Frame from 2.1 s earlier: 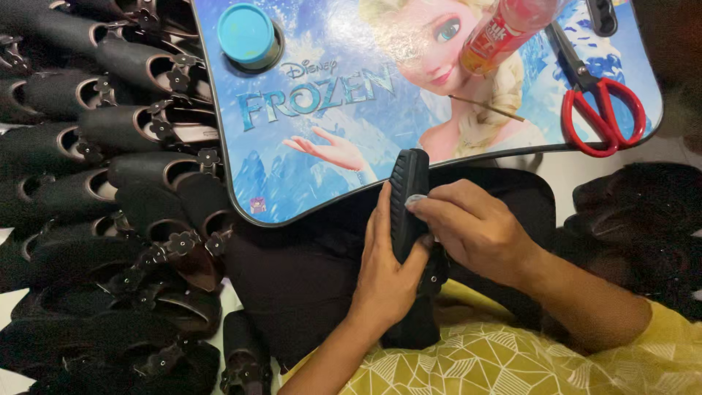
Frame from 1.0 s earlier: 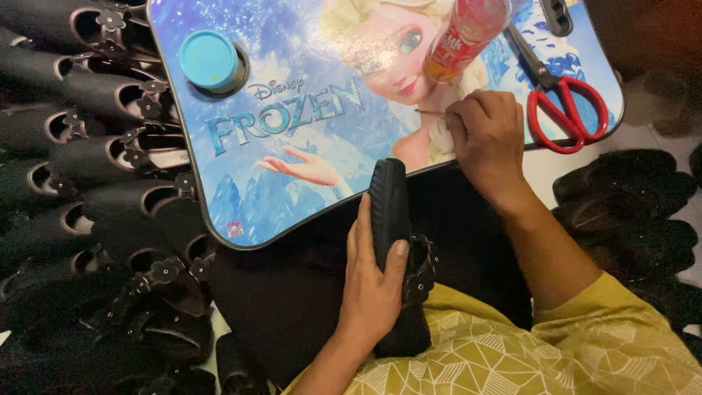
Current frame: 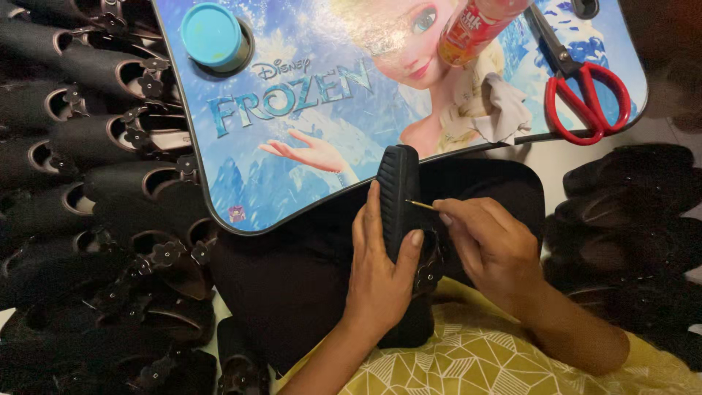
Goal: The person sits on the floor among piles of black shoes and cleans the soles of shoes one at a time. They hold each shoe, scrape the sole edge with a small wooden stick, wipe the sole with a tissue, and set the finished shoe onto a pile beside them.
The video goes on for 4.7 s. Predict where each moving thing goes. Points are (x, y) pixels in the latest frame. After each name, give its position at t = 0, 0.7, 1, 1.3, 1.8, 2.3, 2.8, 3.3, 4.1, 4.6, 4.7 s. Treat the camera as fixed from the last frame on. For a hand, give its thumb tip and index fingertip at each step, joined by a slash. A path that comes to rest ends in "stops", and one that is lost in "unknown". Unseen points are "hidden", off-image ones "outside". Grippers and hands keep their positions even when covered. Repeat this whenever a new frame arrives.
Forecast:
right hand: (449, 220)/(445, 203) (449, 222)/(441, 201) (448, 219)/(439, 202) (444, 216)/(442, 198) (441, 220)/(436, 205) (440, 214)/(435, 197) (437, 217)/(432, 201) (436, 215)/(431, 201) (437, 224)/(432, 210) (437, 216)/(432, 202) (433, 218)/(428, 204)

